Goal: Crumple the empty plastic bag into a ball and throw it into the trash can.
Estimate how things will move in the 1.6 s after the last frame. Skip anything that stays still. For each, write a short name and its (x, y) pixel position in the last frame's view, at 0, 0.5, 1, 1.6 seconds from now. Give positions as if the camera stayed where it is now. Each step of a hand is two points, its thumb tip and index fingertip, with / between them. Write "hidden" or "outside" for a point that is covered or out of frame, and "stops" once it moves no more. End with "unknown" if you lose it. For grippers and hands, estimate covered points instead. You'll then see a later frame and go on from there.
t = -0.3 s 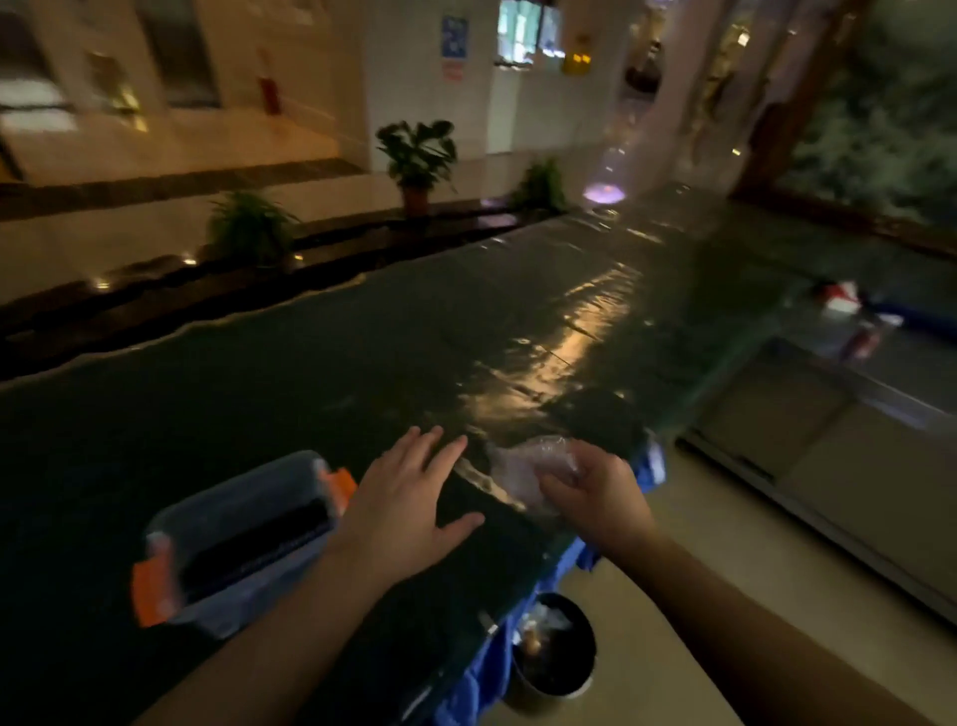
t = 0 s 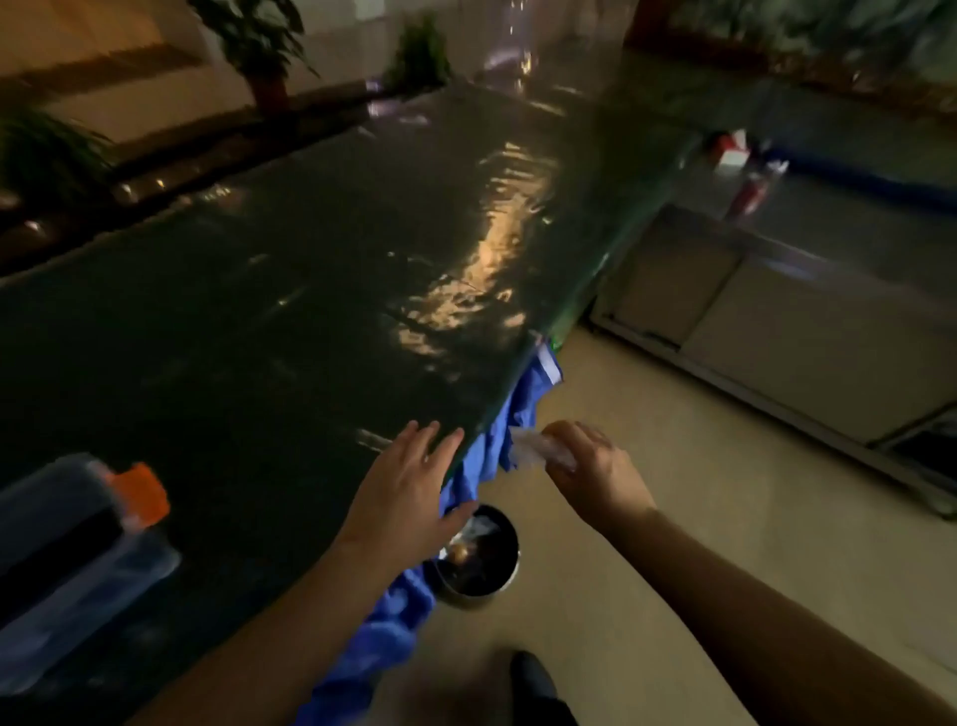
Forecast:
crumpled clear plastic bag: (535, 448) (517, 521) (482, 551) (487, 543)
left hand: (482, 509)/(462, 436) (524, 580)/(503, 535) (492, 593)/(471, 552) (502, 578)/(477, 538)
right hand: (552, 469)/(552, 452) (537, 538)/(531, 523) (482, 563)/(477, 549) (496, 566)/(487, 546)

